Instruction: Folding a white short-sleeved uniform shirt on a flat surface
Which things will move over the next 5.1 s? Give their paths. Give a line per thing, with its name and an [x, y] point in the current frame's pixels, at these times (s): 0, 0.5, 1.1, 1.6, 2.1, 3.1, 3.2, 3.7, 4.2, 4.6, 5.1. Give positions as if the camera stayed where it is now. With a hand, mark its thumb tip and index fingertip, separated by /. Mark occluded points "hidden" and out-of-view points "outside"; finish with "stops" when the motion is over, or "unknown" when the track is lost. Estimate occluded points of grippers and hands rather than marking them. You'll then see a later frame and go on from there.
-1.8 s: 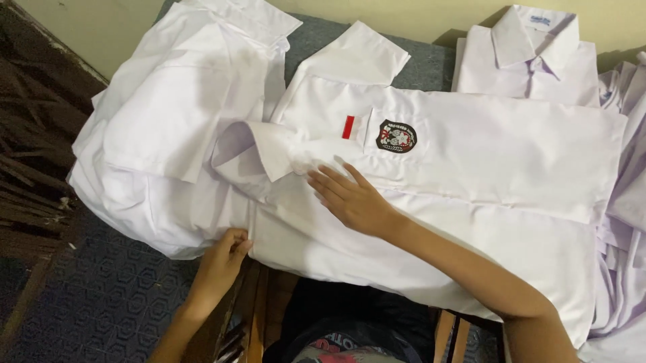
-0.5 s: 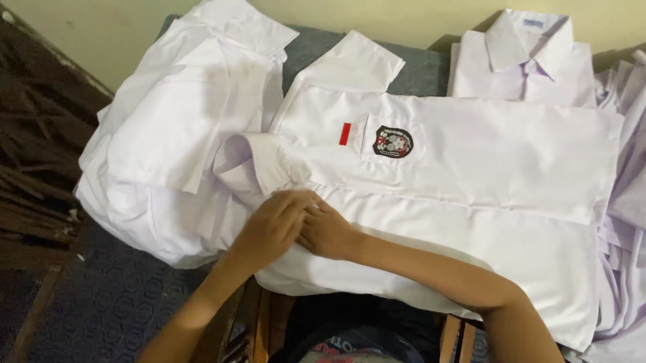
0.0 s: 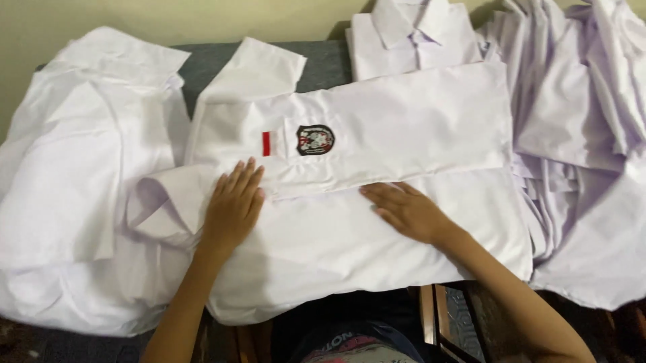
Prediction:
left hand: [261, 193]/[264, 169] [258, 193]/[260, 168] [263, 207]/[268, 182] [280, 249]/[285, 218] [278, 249]/[285, 218] [281, 140]/[272, 114] [281, 141]/[272, 115] [276, 138]/[271, 113] [245, 133]/[232, 111] [245, 145]/[229, 122] [268, 195]/[265, 195]
right hand: [375, 211]/[364, 195] [469, 196]/[459, 172] [306, 263]/[295, 233] [383, 227]/[379, 196] [489, 212]/[483, 182] [321, 130]/[317, 102] [339, 122]/[336, 94] [437, 94]/[441, 66] [472, 81]/[485, 64] [471, 83]/[490, 61] [290, 205]/[293, 205]

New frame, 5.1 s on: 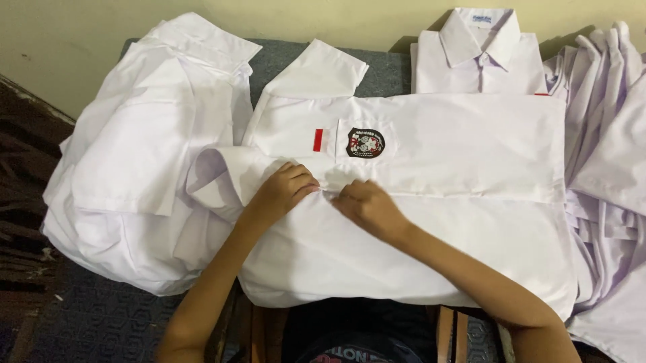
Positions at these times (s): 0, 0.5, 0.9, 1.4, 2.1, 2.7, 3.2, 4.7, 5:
right hand: [336, 202]/[338, 202] [324, 194]/[330, 192] [325, 190]/[326, 189] [321, 194]/[326, 189] [322, 190]/[328, 190] [325, 189]/[331, 191] [327, 188]/[334, 191] [322, 189]/[331, 192] [322, 188]/[332, 193]

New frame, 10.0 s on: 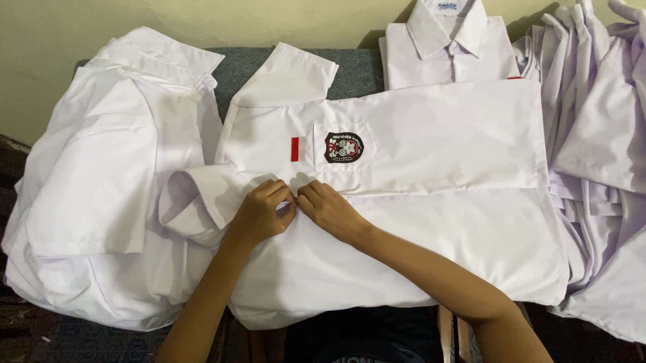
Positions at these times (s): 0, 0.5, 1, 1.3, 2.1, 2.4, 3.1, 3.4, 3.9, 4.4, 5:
left hand: [293, 203]/[289, 206] [291, 205]/[286, 207] [295, 201]/[296, 199] [296, 203]/[298, 199] [286, 211]/[286, 195] [256, 207]/[262, 187] [282, 193]/[282, 165] [279, 194]/[279, 166] [279, 193]/[274, 165] [275, 194]/[272, 166] [353, 208]/[353, 180]
right hand: [304, 201]/[305, 201] [301, 201]/[304, 203] [311, 202]/[312, 206] [315, 204]/[312, 205] [316, 203]/[315, 197] [328, 215]/[317, 189] [435, 195]/[430, 168] [484, 186]/[481, 162] [506, 183]/[503, 157] [505, 183]/[502, 157] [361, 217]/[354, 190]

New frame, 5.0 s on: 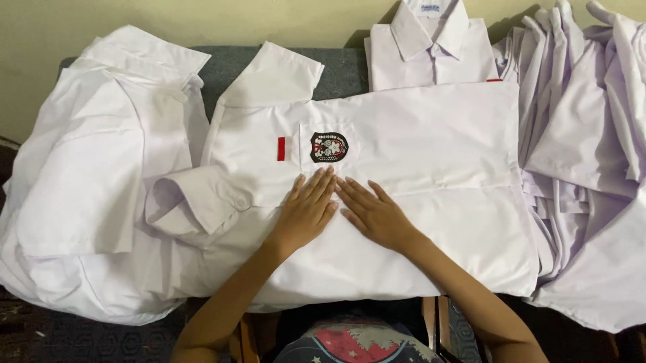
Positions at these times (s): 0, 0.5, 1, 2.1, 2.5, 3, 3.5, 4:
left hand: [336, 207]/[337, 180] [330, 207]/[339, 186] [333, 205]/[333, 197] [326, 191]/[331, 195] stops
right hand: [343, 216]/[337, 190] [395, 201]/[389, 179] [352, 209]/[351, 206] [337, 202]/[338, 200] stops

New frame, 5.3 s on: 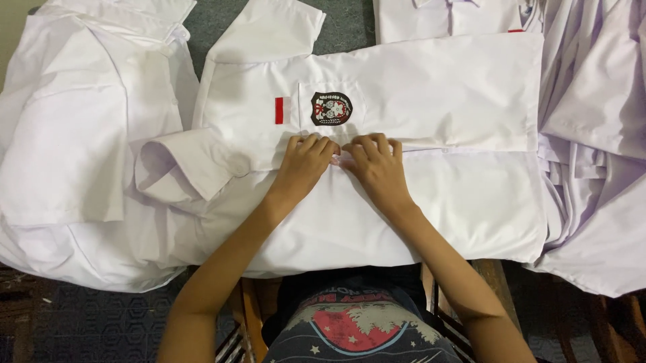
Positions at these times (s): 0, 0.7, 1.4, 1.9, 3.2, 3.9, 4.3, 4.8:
left hand: [334, 158]/[330, 153] [337, 158]/[330, 153] [336, 156]/[328, 159] [333, 160]/[330, 156] [332, 165]/[331, 164] [333, 163]/[328, 164] [332, 164]/[327, 164] [330, 171]/[326, 167]
right hand: [344, 163]/[348, 150] [343, 159]/[348, 158] [348, 160]/[349, 162] [343, 160]/[346, 159] [343, 156]/[347, 158] [337, 159]/[341, 160] [337, 164]/[339, 162] [360, 172]/[350, 166]

